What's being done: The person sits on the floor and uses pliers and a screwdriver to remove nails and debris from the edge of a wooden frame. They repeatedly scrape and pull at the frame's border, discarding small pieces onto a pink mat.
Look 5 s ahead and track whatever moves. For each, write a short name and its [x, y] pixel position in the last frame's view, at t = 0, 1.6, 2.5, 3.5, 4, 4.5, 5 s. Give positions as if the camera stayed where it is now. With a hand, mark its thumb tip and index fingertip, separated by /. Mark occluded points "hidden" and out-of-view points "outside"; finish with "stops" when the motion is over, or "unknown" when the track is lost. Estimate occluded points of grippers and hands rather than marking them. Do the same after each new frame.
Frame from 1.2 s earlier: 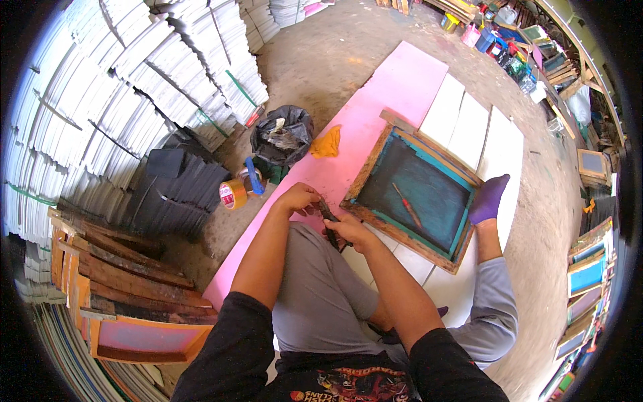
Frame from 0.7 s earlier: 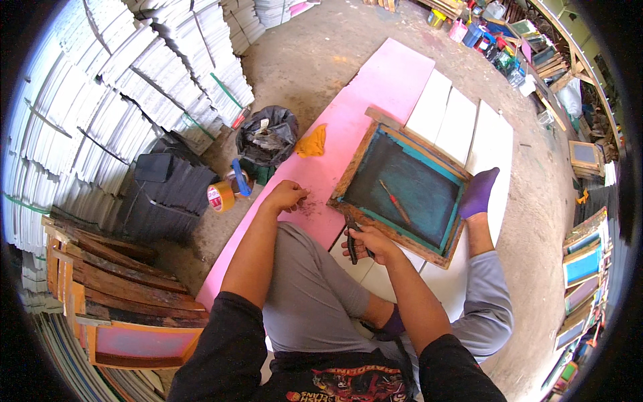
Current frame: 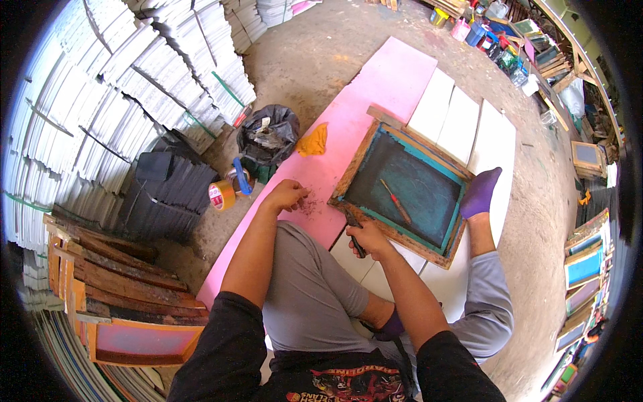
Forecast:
black-handled pliers: [356, 232] [320, 220] [332, 227] [359, 235] [353, 225] [352, 227] [317, 217]
right hand: [348, 228]/[349, 234] [317, 228]/[322, 219] [330, 236]/[341, 209] [354, 224]/[352, 228] [348, 229]/[352, 233] [347, 232]/[353, 231] [313, 223]/[320, 221]

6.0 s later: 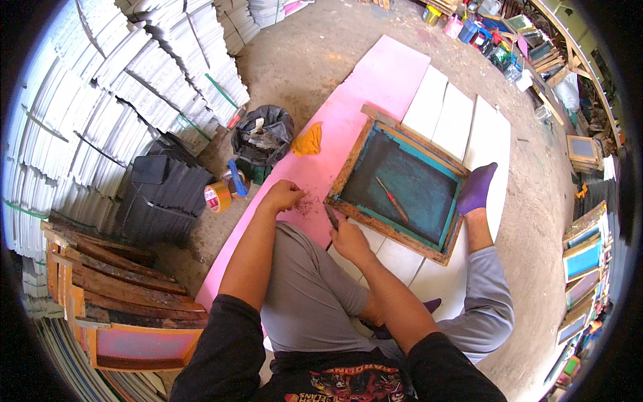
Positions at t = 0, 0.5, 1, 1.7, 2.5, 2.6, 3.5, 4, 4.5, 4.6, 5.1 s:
black-handled pliers: [335, 222] [350, 234] [357, 231] [343, 221] [346, 228] [349, 229] [354, 228] [352, 225] [348, 218] stops
left hand: [307, 192]/[299, 199] [313, 194]/[305, 201] [312, 194]/[305, 201] [317, 193]/[310, 199] [316, 196]/[309, 202] [316, 196]/[309, 202] [317, 193]/[310, 200] [318, 193]/[312, 199] [321, 194]/[315, 199] [322, 194]/[317, 199] [328, 183]/[319, 181]
right hand: [330, 230]/[338, 227] [342, 226]/[341, 230] [346, 223]/[346, 229] [337, 226]/[345, 229] [340, 232]/[347, 235] [341, 233]/[346, 235] [344, 225]/[347, 215] [342, 222]/[346, 218] [343, 223]/[348, 233] [343, 222]/[349, 231] [341, 222]/[347, 226]

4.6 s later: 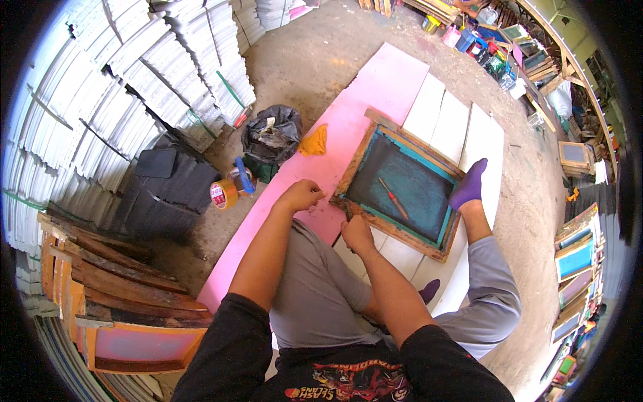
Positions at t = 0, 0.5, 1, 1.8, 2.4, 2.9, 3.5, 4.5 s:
black-handled pliers: [350, 216] [348, 215] [355, 223] [354, 223] [345, 230] [320, 223] [346, 232] [348, 232]
left hand: [326, 193]/[320, 198] [336, 181]/[326, 179] [327, 184]/[322, 184] [331, 195]/[334, 194] [328, 195]/[329, 194] [320, 198]/[309, 207] [312, 194]/[304, 195] [322, 193]/[313, 196]
right hand: [346, 221]/[351, 230] [343, 221]/[348, 225] [346, 223]/[351, 221] [350, 231]/[355, 234] [341, 234]/[347, 240] [313, 228]/[315, 236] [348, 224]/[335, 234] [341, 234]/[343, 241]

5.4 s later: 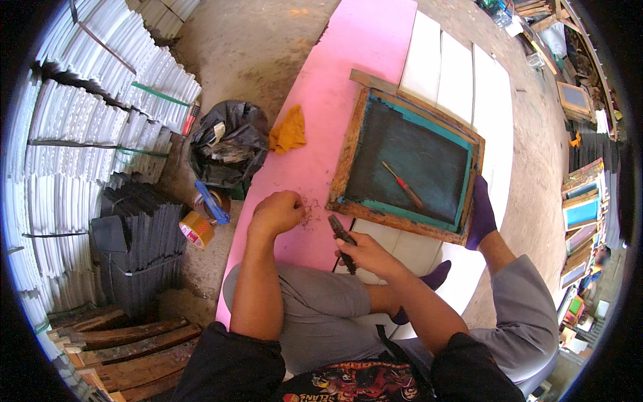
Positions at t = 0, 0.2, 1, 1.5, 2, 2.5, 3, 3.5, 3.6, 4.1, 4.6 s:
black-handled pliers: [343, 238] [359, 234] [366, 225] [352, 227] [346, 231] [329, 238] [364, 231] [371, 225] [372, 224] [374, 223] [362, 222]
left hand: [305, 211]/[297, 211] [305, 204]/[297, 204] [311, 200]/[300, 203] [316, 201]/[305, 204] [320, 202]/[309, 205] [317, 207]/[308, 209] [324, 205]/[315, 207] stops
right hand: [337, 243]/[337, 247] [354, 235]/[350, 238] [356, 225]/[363, 235] [346, 234]/[359, 234] [343, 238]/[355, 236] [323, 246]/[323, 248] [357, 235]/[366, 234] [363, 228]/[372, 230] [365, 228]/[375, 230] [364, 223]/[369, 234] [359, 231]/[368, 227]

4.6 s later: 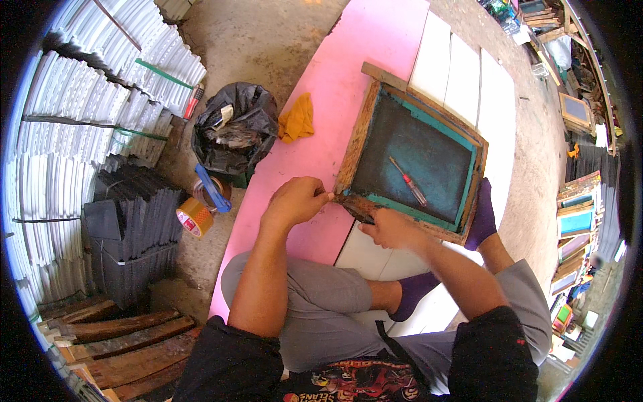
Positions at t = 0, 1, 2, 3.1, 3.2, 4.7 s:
black-handled pliers: [366, 216] [349, 233] [340, 248] stops
left hand: [332, 197]/[320, 200] [331, 205]/[322, 202] [334, 223]/[322, 223] [309, 194]/[303, 194] [310, 193]/[304, 192] [315, 191]/[309, 199]
right hand: [362, 225]/[371, 222] [343, 242]/[349, 241] [366, 187]/[368, 180] [323, 207]/[325, 199] [332, 201]/[335, 194] [314, 196]/[319, 193]

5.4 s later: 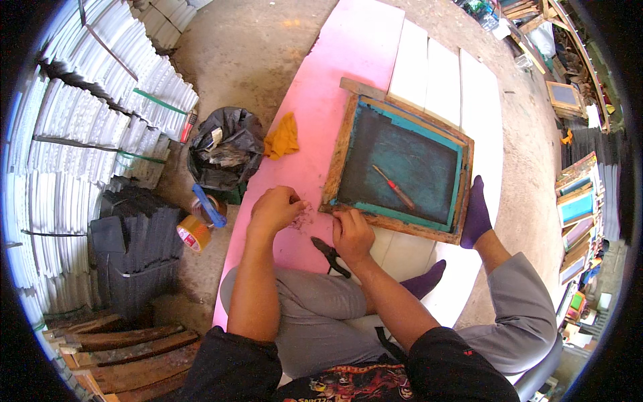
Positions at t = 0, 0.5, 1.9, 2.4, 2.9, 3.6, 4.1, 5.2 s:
black-handled pliers: [331, 254] [331, 254] [331, 254] [323, 249] [330, 256] [354, 233] [357, 226] [347, 227]
left hand: [305, 205]/[295, 205] [306, 204]/[295, 207] [311, 202]/[301, 206] [310, 202]/[301, 205] [314, 202]/[305, 208] [317, 207]/[315, 205] [320, 207]/[323, 204] [315, 210]/[319, 205]
right hand: [336, 219]/[340, 215] [314, 230]/[319, 227] [335, 219]/[338, 214] [317, 248]/[325, 234] [328, 267]/[335, 254] [349, 239]/[355, 232] [348, 229]/[356, 228] [349, 238]/[354, 229]

